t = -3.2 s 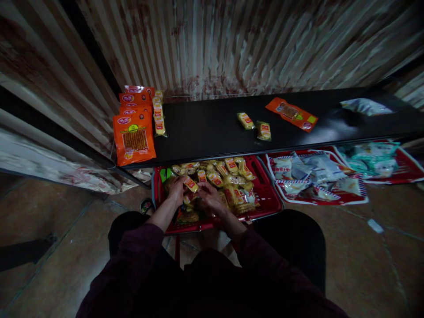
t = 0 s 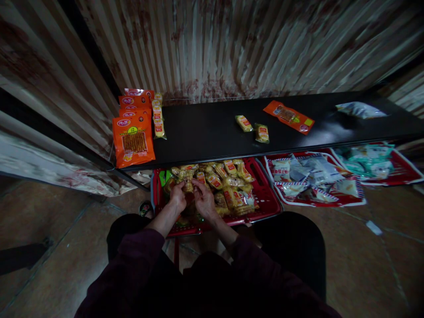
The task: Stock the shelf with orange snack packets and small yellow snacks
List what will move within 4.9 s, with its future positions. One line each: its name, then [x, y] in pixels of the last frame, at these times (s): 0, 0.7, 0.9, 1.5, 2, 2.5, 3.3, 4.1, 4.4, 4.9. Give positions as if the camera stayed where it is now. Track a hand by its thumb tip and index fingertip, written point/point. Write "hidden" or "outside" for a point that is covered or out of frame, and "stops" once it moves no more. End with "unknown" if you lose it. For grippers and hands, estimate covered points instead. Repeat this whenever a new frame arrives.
small yellow snack pack with red label: [189, 186] [190, 187] [192, 186] [192, 185] [194, 183] [193, 181] [191, 176] [186, 173] [183, 165] [175, 154]
right hand: [196, 192]/[190, 182] [195, 192]/[192, 181] [196, 192]/[194, 181] [191, 194]/[194, 181] [194, 192]/[193, 182] [197, 189]/[199, 176] [197, 183]/[196, 175] [195, 178]/[192, 173] [189, 173]/[188, 166] [180, 161]/[179, 154]

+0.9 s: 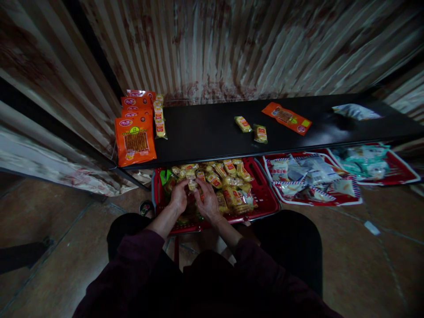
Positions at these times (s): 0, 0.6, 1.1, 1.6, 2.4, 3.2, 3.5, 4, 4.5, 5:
small yellow snack pack with red label: [192, 185] [193, 183] [194, 182] [194, 180] [191, 175] [186, 171] [183, 163] [175, 152] [169, 143] [164, 134]
left hand: [189, 181]/[188, 180] [194, 182]/[188, 182] [193, 181]/[189, 181] [191, 184]/[189, 180] [188, 182]/[188, 176] [181, 175]/[182, 173] [179, 170]/[180, 168] [169, 162]/[172, 156] [163, 153]/[166, 145] [161, 146]/[163, 136]
right hand: [197, 190]/[195, 179] [192, 193]/[194, 180] [195, 190]/[193, 180] [197, 187]/[199, 175] [198, 181]/[196, 174] [195, 176]/[192, 171] [190, 171]/[188, 164] [181, 160]/[180, 153] [174, 150]/[172, 143] [169, 141]/[166, 135]

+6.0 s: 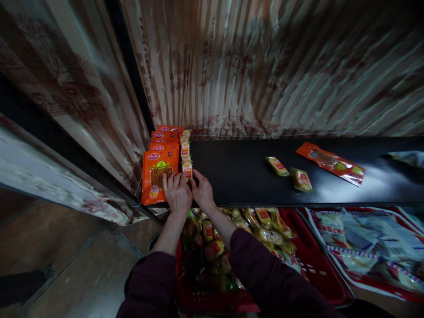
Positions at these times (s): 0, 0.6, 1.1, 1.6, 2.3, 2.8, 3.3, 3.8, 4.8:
left hand: [185, 182]/[186, 173] [186, 181]/[186, 173] [188, 180]/[188, 173] [188, 179]/[187, 172] [186, 181]/[186, 171] [165, 184]/[165, 173] [163, 184]/[162, 173] [164, 184]/[163, 173] [221, 234]/[225, 227]
right hand: [192, 179]/[191, 171] [191, 179]/[190, 171] [191, 177]/[191, 166] [190, 175]/[190, 166] [192, 177]/[193, 167] [182, 194]/[178, 182] [176, 193]/[172, 182] [177, 194]/[174, 181] [232, 240]/[226, 223]

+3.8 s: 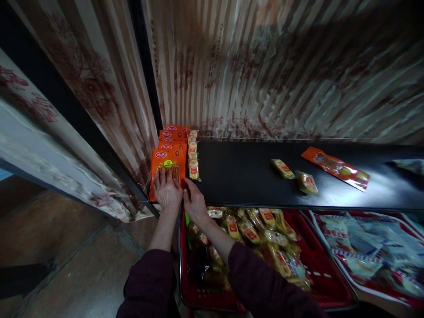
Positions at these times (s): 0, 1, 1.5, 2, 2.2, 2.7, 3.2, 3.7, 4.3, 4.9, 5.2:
small yellow snack pack with red label: hidden hidden [231, 224] [232, 223] [231, 223] [233, 226] [233, 228] [230, 219] [227, 217] [226, 213] [224, 212]
left hand: [174, 181]/[172, 170] [226, 233]/[231, 226] [228, 234]/[231, 222] [234, 232]/[233, 221] [230, 235]/[232, 222] [226, 233]/[230, 221] [225, 238]/[232, 226] [225, 228]/[226, 217] [221, 226]/[221, 217] [222, 224]/[221, 216] [225, 224]/[221, 216]
right hand: [186, 191]/[183, 179] [239, 239]/[232, 223] [238, 236]/[234, 222] [238, 234]/[234, 222] [240, 233]/[235, 221] [243, 236]/[237, 221] [243, 240]/[237, 223] [239, 229]/[235, 215] [234, 227]/[235, 214] [235, 227]/[233, 212] [238, 227]/[232, 212]

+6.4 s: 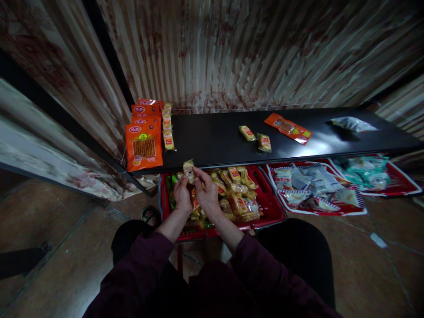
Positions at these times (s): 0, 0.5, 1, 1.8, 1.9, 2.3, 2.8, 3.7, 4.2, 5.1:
small yellow snack pack with red label: [189, 170] [188, 169] [187, 169] [187, 169] [187, 169] [187, 169] [188, 168] [190, 168] [190, 166] [180, 154]
left hand: [187, 176]/[188, 176] [187, 177]/[187, 175] [188, 177]/[188, 175] [187, 176]/[185, 176] [187, 176]/[184, 176] [189, 174]/[184, 175] [191, 174]/[185, 175] [187, 177]/[190, 173] [187, 175]/[186, 170] [176, 164]/[177, 158]
right hand: [198, 180]/[192, 169] [196, 180]/[190, 171] [195, 183]/[188, 168] [194, 182]/[191, 168] [194, 181]/[191, 168] [195, 181]/[191, 170] [194, 181]/[190, 170] [195, 177]/[191, 171] [194, 175]/[191, 168] [184, 161]/[181, 156]

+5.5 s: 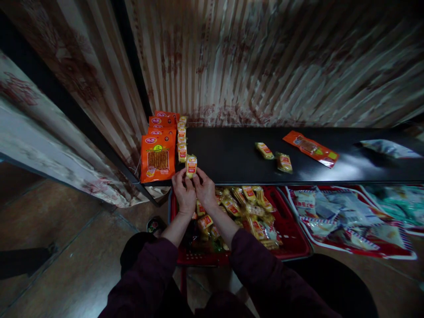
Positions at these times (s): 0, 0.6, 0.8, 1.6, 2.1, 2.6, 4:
small yellow snack pack with red label: [191, 166] [185, 158] stops
left hand: [186, 178]/[187, 170] [184, 170]/[183, 161] [183, 169]/[182, 161] [183, 167]/[180, 160] [182, 168]/[178, 158] [182, 164]/[179, 155] [189, 168]/[190, 160]
right hand: [195, 174]/[191, 168] [189, 167]/[186, 161] [187, 167]/[185, 161] [188, 168]/[186, 160] [193, 158]/[189, 154] [189, 158]/[185, 154] [194, 164]/[191, 159]

